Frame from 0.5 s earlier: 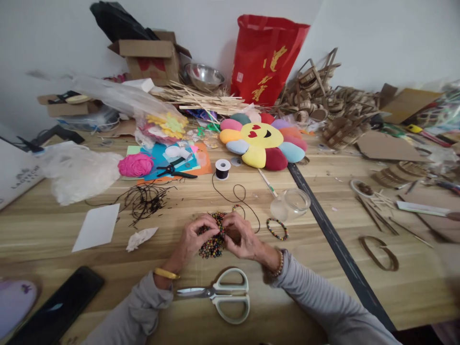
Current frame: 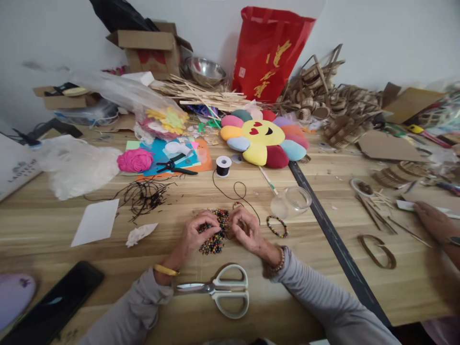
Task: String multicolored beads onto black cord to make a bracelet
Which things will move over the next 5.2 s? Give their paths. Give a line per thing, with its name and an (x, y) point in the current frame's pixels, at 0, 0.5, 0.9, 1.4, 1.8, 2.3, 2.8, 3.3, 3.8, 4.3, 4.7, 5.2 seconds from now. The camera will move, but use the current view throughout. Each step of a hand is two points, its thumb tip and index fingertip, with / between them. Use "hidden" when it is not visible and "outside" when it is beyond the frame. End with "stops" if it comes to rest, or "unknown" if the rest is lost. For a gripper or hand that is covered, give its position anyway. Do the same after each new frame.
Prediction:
small bead: hidden hidden hidden hidden hidden (218, 228) (218, 227) (218, 227) (217, 227) (219, 229) (219, 231) (228, 221)
left hand: (221, 229)/(218, 232) (221, 225)/(219, 227) (227, 231)/(230, 234) (228, 230)/(229, 235) (227, 229)/(229, 234) (217, 229)/(216, 229) (215, 230)/(214, 229) (215, 230)/(214, 229) (215, 230)/(215, 230) (218, 232)/(217, 231) stops
right hand: (232, 227)/(235, 230) (224, 226)/(224, 226) (232, 213)/(233, 216) (233, 212)/(234, 215) (234, 212)/(235, 215) (228, 230)/(226, 231) (226, 231)/(224, 232) (226, 230)/(224, 232) (225, 231)/(223, 232) (224, 232)/(222, 233) (222, 235)/(219, 233) (230, 234)/(228, 228)

